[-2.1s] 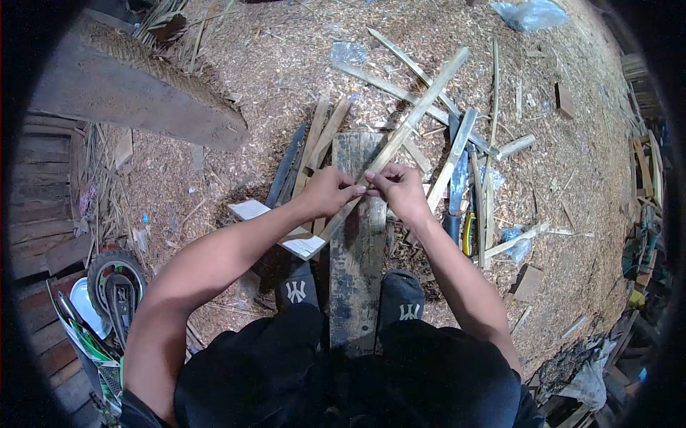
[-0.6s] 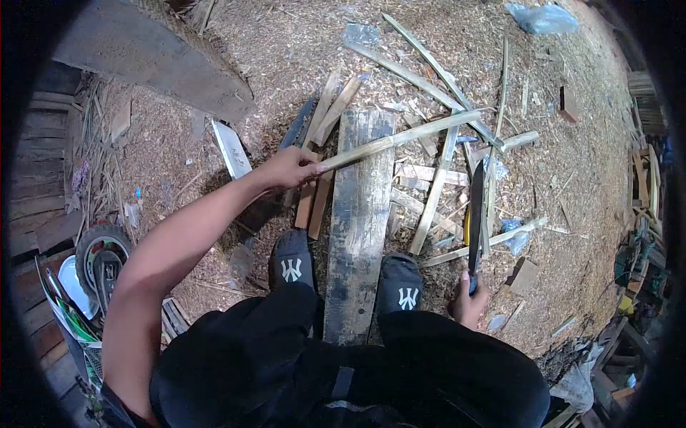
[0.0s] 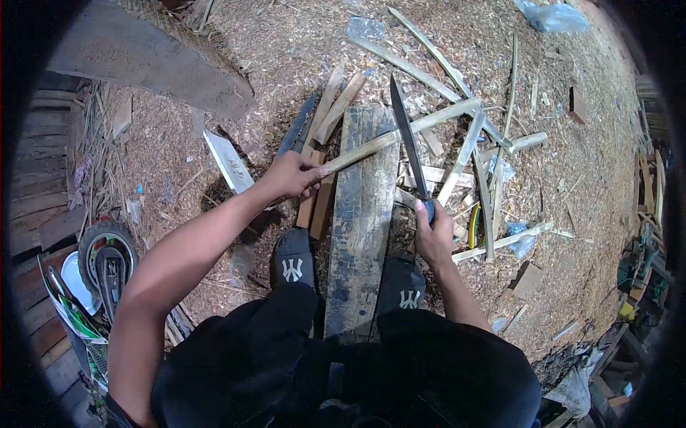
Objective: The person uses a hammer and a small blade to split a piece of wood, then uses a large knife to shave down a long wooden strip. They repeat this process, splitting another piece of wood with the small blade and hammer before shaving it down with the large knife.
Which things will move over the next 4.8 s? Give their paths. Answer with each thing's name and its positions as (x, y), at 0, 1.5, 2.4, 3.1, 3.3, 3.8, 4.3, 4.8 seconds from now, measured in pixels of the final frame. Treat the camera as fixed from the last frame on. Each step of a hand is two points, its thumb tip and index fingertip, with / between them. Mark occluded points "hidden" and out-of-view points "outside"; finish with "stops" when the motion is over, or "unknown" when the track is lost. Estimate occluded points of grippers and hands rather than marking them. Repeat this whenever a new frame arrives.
large machete knife: (409, 148) (404, 124) (408, 115) (397, 123) (385, 143) (387, 142) (400, 126) (423, 103)
left hand: (327, 172)/(321, 175) (313, 178)/(307, 181) (312, 178)/(307, 181) (312, 175)/(307, 180) (313, 178)/(309, 183) stops
right hand: (417, 202)/(422, 208) (413, 192)/(415, 196) (410, 194)/(416, 193) (408, 195)/(417, 196) (401, 198)/(411, 194) (402, 195)/(412, 195) (409, 192)/(415, 193) (418, 191)/(420, 188)

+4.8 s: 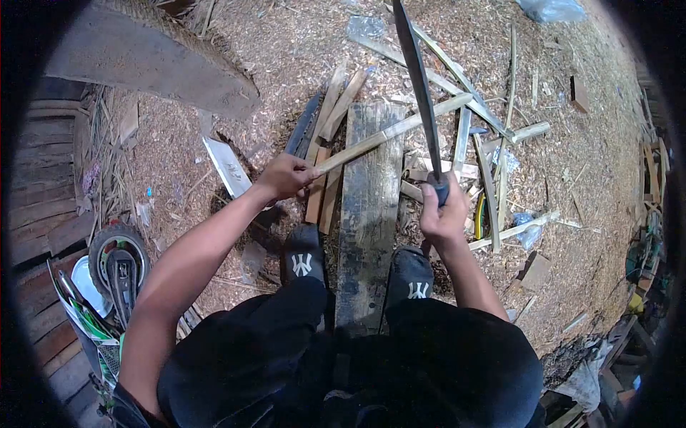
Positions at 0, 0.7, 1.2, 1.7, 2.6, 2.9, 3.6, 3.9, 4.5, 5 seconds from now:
large machete knife: (422, 96) (404, 123) (427, 104) (402, 125) (396, 140) (405, 135) (402, 151) (419, 117) (393, 144) (393, 139)
white board with attached wooden stick: (229, 170) (230, 171) (231, 173) (235, 173) (240, 181) (233, 173) (242, 174) stops
left hand: (318, 176)/(312, 182) (319, 172)/(313, 180) (319, 174)/(313, 183) (322, 175)/(316, 185) (333, 182)/(328, 189) (327, 177)/(317, 180) (328, 177)/(322, 187) stops
right hand: (422, 182)/(424, 179) (416, 189)/(420, 193) (421, 190)/(427, 187) (419, 190)/(423, 197) (412, 190)/(418, 199) (424, 181)/(425, 184) (411, 194)/(420, 193) (426, 192)/(429, 187) (407, 194)/(418, 198) (411, 194)/(418, 199)

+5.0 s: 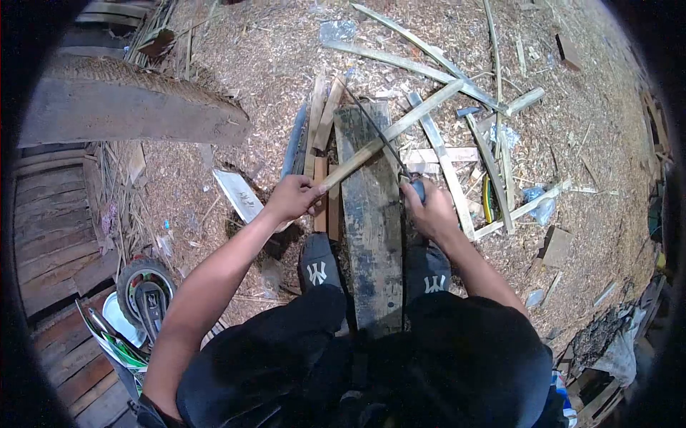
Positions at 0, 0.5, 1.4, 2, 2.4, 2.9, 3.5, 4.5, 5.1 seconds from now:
large machete knife: (382, 137) (386, 135) (396, 123) (392, 148) (430, 90) (385, 145) (398, 133) (424, 141) (415, 145)
long pale wooden strip: (377, 143) (376, 146) (375, 147) (375, 146) (375, 148) (376, 149) (375, 149) (368, 128) (364, 134)
left hand: (326, 185)/(320, 196) (325, 190)/(318, 199) (324, 190)/(318, 200) (325, 191)/(320, 201) (325, 191)/(317, 204) (328, 193)/(320, 206) (324, 194)/(318, 204) (324, 175)/(318, 170) (328, 182)/(313, 183)
right hand: (409, 189)/(418, 192) (407, 185)/(418, 196) (415, 186)/(423, 195) (413, 188)/(421, 188) (425, 182)/(424, 182) (407, 192)/(416, 191) (423, 187)/(414, 195) (441, 197)/(436, 219) (434, 205)/(434, 229)

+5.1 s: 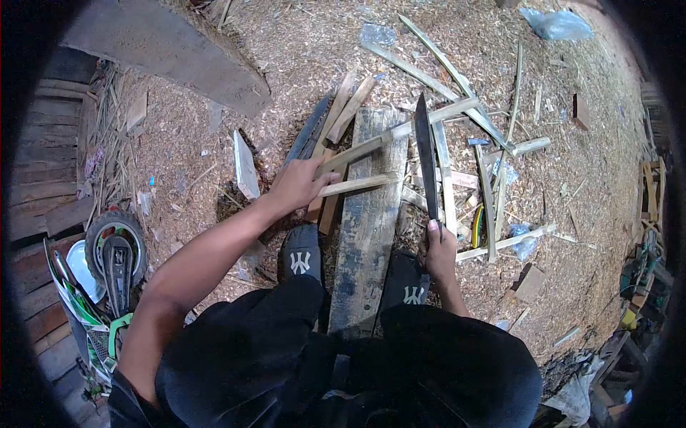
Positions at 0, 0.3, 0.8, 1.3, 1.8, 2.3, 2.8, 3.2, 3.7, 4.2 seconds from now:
large machete knife: (427, 160) (415, 153) (415, 138) (438, 119) (412, 140) (402, 150) (409, 142) (406, 143) (429, 129) (419, 144)
long pale wooden strip: (384, 138) (390, 152) (392, 151) (389, 152) (390, 152) (390, 153) (389, 152) (391, 152) (391, 153) (390, 141)
white board with attached wooden stick: (247, 168) (248, 170) (246, 175) (246, 182) (242, 201) stops
left hand: (338, 174)/(322, 172) (344, 171)/(329, 180) (344, 170)/(323, 190) (345, 173)/(323, 194) (344, 169)/(321, 192) (345, 169)/(317, 191) (345, 167)/(318, 189) (343, 168)/(322, 189) (342, 168)/(315, 188) (338, 160)/(328, 164)
right hand: (432, 219)/(426, 242) (424, 210)/(424, 227) (422, 201)/(419, 203) (430, 202)/(429, 211) (417, 201)/(420, 203) (414, 201)/(419, 210) (421, 202)/(423, 212) (419, 202)/(421, 208) (424, 201)/(423, 214) (425, 208)/(421, 227)

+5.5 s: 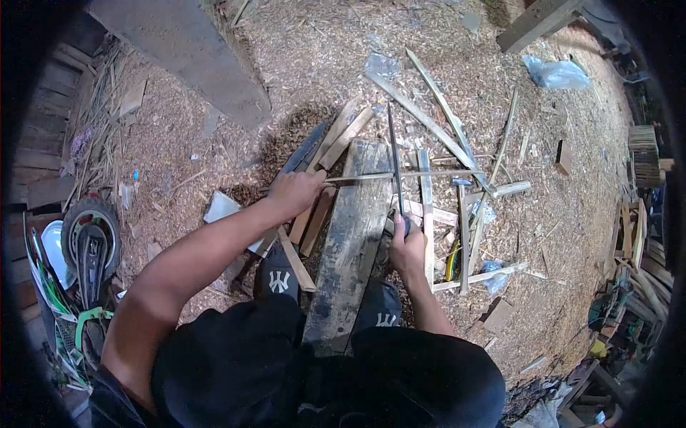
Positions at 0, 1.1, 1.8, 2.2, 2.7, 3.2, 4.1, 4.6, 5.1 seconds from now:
large machete knife: (397, 169) (410, 166) (404, 172) (402, 176) (401, 183) (484, 168) (405, 179) (400, 186) (452, 150)
long pale wooden strip: (384, 175) (387, 183) (389, 184) (387, 187) (388, 186) (388, 185) (391, 184) (388, 181) (350, 185)
left hand: (319, 187)/(315, 183) (321, 191)/(316, 187) (323, 192)/(319, 189) (323, 195)/(318, 192) (326, 197)/(319, 194) (329, 196)/(319, 192) (329, 195)/(321, 190) stops
right hand: (398, 220)/(397, 221) (418, 223)/(410, 235) (417, 222)/(411, 247) (414, 224)/(411, 239) (408, 228)/(410, 228) (433, 234)/(423, 232) (419, 220)/(417, 246) (405, 221)/(405, 226) (444, 222)/(423, 240)

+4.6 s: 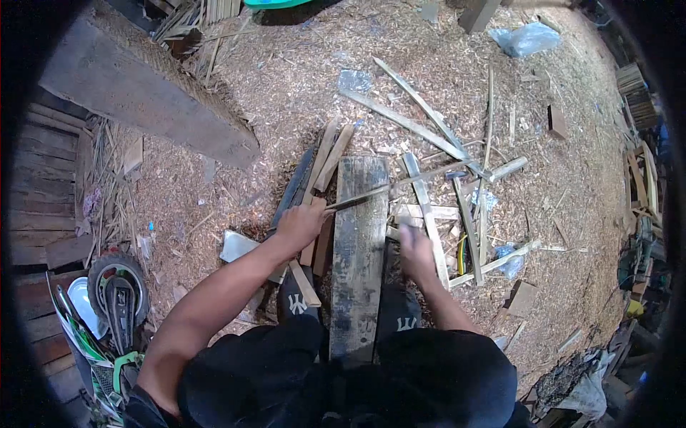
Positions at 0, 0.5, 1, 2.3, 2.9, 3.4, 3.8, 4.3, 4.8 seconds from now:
large machete knife: (394, 193) (431, 146) (402, 175) (393, 187) (427, 192) (460, 213) stops
long pale wooden strip: (381, 190) (344, 202) (340, 206) (336, 205) (315, 192) (308, 185) (318, 179) (354, 179) (373, 170)
left hand: (327, 214)/(319, 208) (328, 212)/(318, 211) (321, 214)/(312, 220) (320, 214)/(312, 218) (305, 199)/(310, 207) (304, 185)/(311, 194) (314, 178)/(316, 185) (321, 176)/(330, 184) (242, 198)/(249, 207)
right hand: (403, 226)/(406, 230) (433, 219)/(419, 240) (404, 229)/(399, 239) (406, 239)/(404, 246) (432, 241)/(421, 246) (482, 222)/(482, 212) (396, 167)/(401, 152) (404, 142)/(399, 147) (421, 142)/(417, 146)

